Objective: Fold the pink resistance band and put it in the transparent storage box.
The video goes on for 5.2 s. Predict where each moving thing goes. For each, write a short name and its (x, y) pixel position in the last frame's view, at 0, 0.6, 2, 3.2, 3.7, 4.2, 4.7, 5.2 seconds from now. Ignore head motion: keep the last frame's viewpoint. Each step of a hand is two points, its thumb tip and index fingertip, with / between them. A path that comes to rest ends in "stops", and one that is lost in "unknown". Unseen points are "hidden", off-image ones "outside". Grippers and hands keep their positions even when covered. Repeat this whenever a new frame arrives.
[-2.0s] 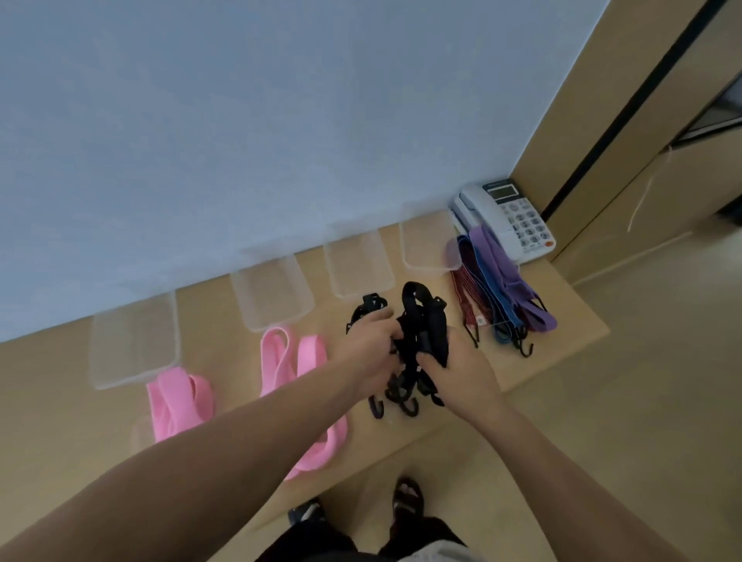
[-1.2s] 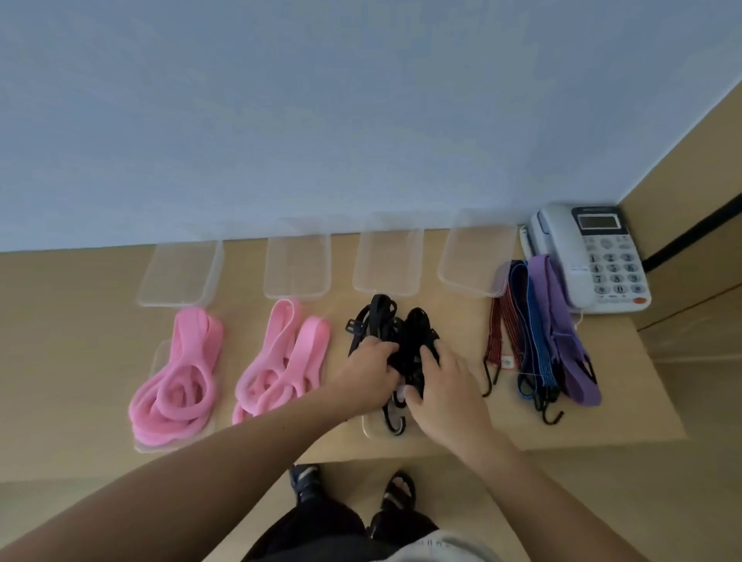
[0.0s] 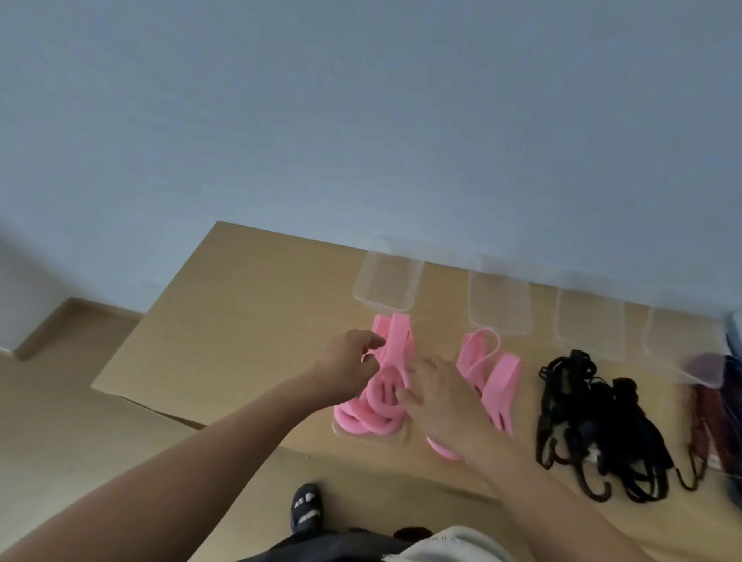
pink resistance band with loop handles: (391, 369) (391, 366) (386, 314) (376, 319) (370, 322) (369, 314) (372, 318) (369, 325)
left hand: (368, 353)/(381, 336) (376, 364)/(391, 348) (398, 277)/(403, 288) (380, 274)/(375, 284) (372, 264)/(367, 280) (366, 275)/(368, 267) (365, 280)/(362, 276) (374, 274)/(367, 272)
right hand: (399, 384)/(402, 374) (392, 406)/(392, 405) (411, 268)/(399, 265) (383, 270)/(384, 263) (373, 276)/(370, 264) (375, 264)/(377, 256) (378, 279)/(379, 261) (381, 286)/(380, 271)

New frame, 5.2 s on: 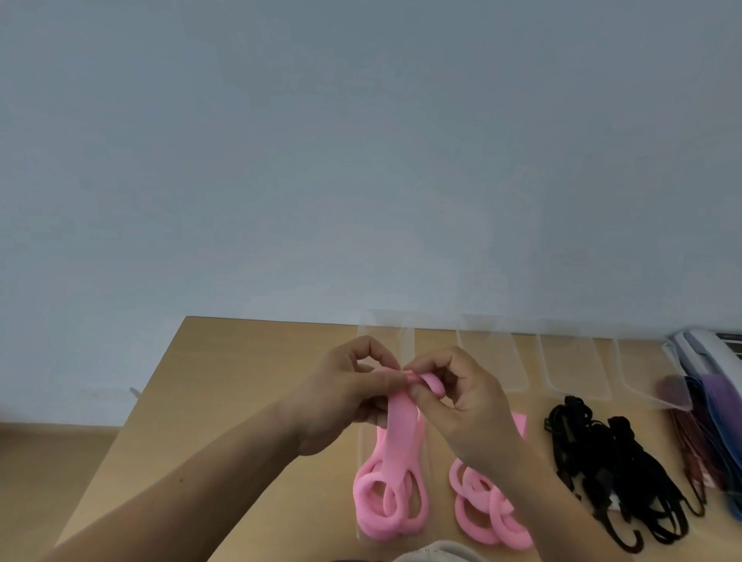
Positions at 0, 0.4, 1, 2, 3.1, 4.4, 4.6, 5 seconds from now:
pink resistance band with loop handles: (402, 429) (402, 429) (402, 437) (400, 418) (398, 405) (407, 402) (412, 412) (404, 411)
left hand: (407, 379)/(396, 375) (409, 400)/(401, 369) (409, 397)/(403, 391) (402, 379)/(395, 374) (397, 374)/(395, 359) (408, 398)/(403, 363) (411, 396)/(403, 364) (406, 395)/(396, 374)
right hand: (411, 387)/(411, 374) (423, 392)/(414, 375) (408, 410)/(413, 388) (400, 390)/(418, 357) (400, 388)/(402, 357) (421, 385)/(413, 368) (414, 387)/(418, 362) (408, 397)/(413, 364)

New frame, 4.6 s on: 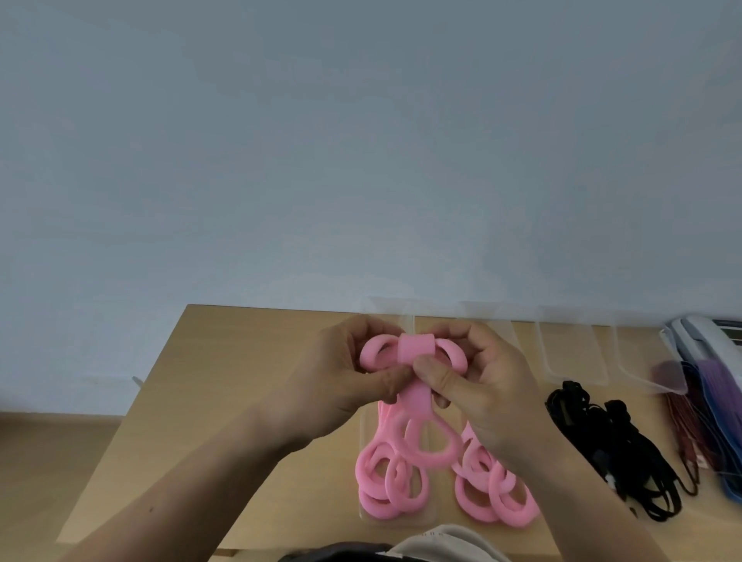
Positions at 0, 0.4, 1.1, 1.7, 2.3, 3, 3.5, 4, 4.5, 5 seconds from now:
pink resistance band with loop handles: (415, 388) (407, 387) (412, 400) (410, 384) (408, 386) (408, 362) (427, 349) (408, 356) (364, 354) (334, 368)
left hand: (414, 373)/(406, 344) (409, 372)/(399, 353) (407, 388)/(400, 336) (408, 382)/(412, 355) (404, 371)/(406, 363) (407, 378)/(403, 330) (410, 358)/(405, 345) (403, 350)/(407, 334) (356, 351)/(358, 342) (329, 361)/(333, 348)
right hand: (417, 364)/(420, 341) (411, 374)/(415, 343) (415, 370)/(417, 347) (418, 355)/(415, 348) (403, 397)/(408, 347) (423, 365)/(414, 345) (449, 338)/(432, 336) (424, 352)/(415, 339) (386, 363)/(385, 344) (327, 397)/(332, 351)

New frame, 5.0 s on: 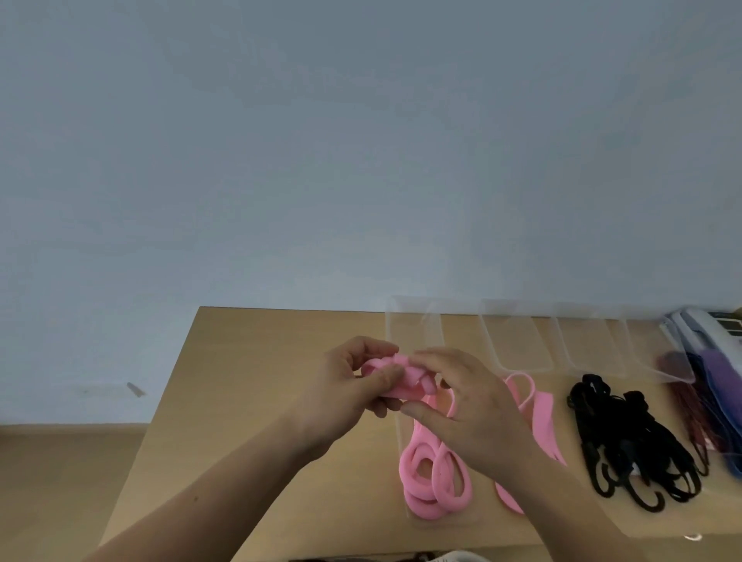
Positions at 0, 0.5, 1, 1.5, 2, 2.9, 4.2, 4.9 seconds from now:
pink resistance band with loop handles: (402, 377) (437, 342) (413, 312) (410, 314) (417, 308) (421, 312) (430, 330) (430, 330)
pink resistance band with loop handles: (444, 466) (444, 466) (444, 466) (444, 466) (444, 466) (444, 466) (431, 448) (447, 405)
left hand: (396, 369)/(395, 355) (416, 339)/(416, 331) (384, 315)/(376, 300) (387, 323)/(382, 310) (401, 331)/(398, 338) (401, 335)/(403, 322) (433, 451)/(441, 439) (473, 378)/(480, 384)
right hand: (399, 406)/(401, 359) (440, 371)/(441, 344) (423, 326)/(411, 313) (420, 329)/(413, 322) (417, 326)/(418, 320) (426, 343)/(420, 315) (454, 495)/(459, 498) (520, 381)/(501, 377)

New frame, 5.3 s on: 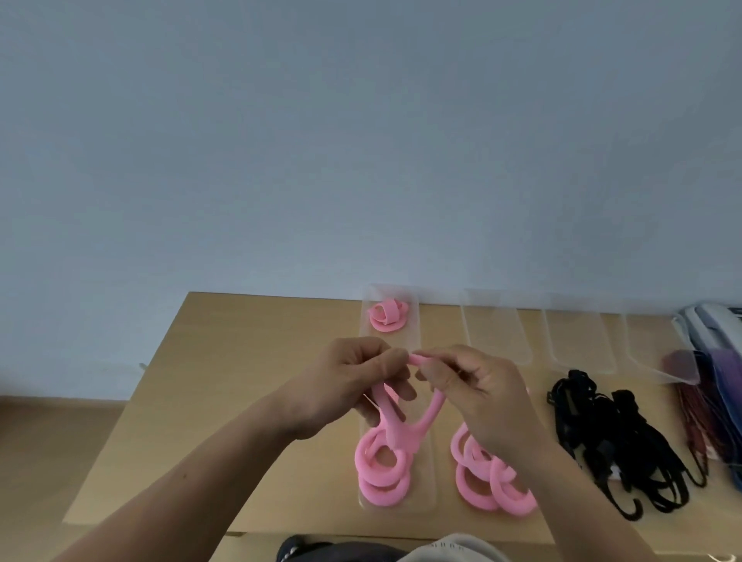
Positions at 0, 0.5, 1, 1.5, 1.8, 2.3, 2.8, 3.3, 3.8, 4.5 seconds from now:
pink resistance band with loop handles: (403, 425) (404, 429) (396, 418) (402, 403) (400, 397) (407, 413) (406, 405) (406, 413) (410, 396) (411, 398)
left hand: (406, 353)/(403, 380) (398, 378)/(391, 385) (385, 380)/(396, 380) (396, 382)/(394, 369) (391, 379)/(384, 380) (407, 378)/(398, 377) (407, 385)/(405, 356) (415, 378)/(412, 369) (415, 388)/(408, 351) (408, 370)/(402, 361)
right hand: (429, 360)/(412, 355) (399, 377)/(399, 367) (393, 389)/(394, 373) (404, 374)/(401, 363) (404, 376)/(403, 362) (406, 387)/(406, 370) (418, 381)/(413, 367) (406, 384)/(411, 365) (423, 372)/(418, 362) (410, 379)/(416, 347)

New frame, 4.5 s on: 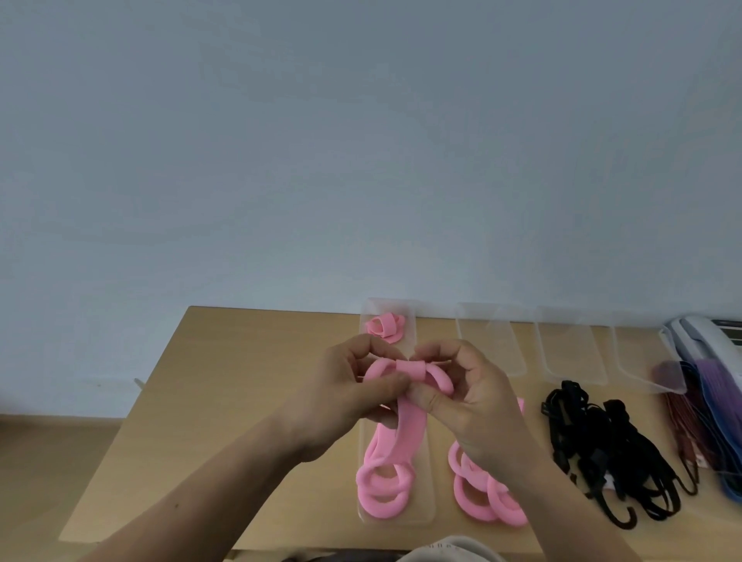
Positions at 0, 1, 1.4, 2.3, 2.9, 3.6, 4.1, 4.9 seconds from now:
pink resistance band with loop handles: (409, 408) (409, 396) (411, 404) (400, 391) (404, 403) stops
left hand: (407, 378)/(401, 370) (410, 384)/(406, 373) (409, 396)/(404, 358) (404, 382)/(408, 356) (404, 381)/(404, 367) (406, 398)/(407, 371) (406, 393)/(399, 376) (400, 386)/(407, 391)
right hand: (408, 387)/(415, 356) (418, 389)/(420, 357) (419, 378)/(413, 373) (415, 355)/(407, 369) (406, 387)/(411, 356) (407, 389)/(417, 366) (404, 407)/(412, 357) (402, 404)/(411, 368)

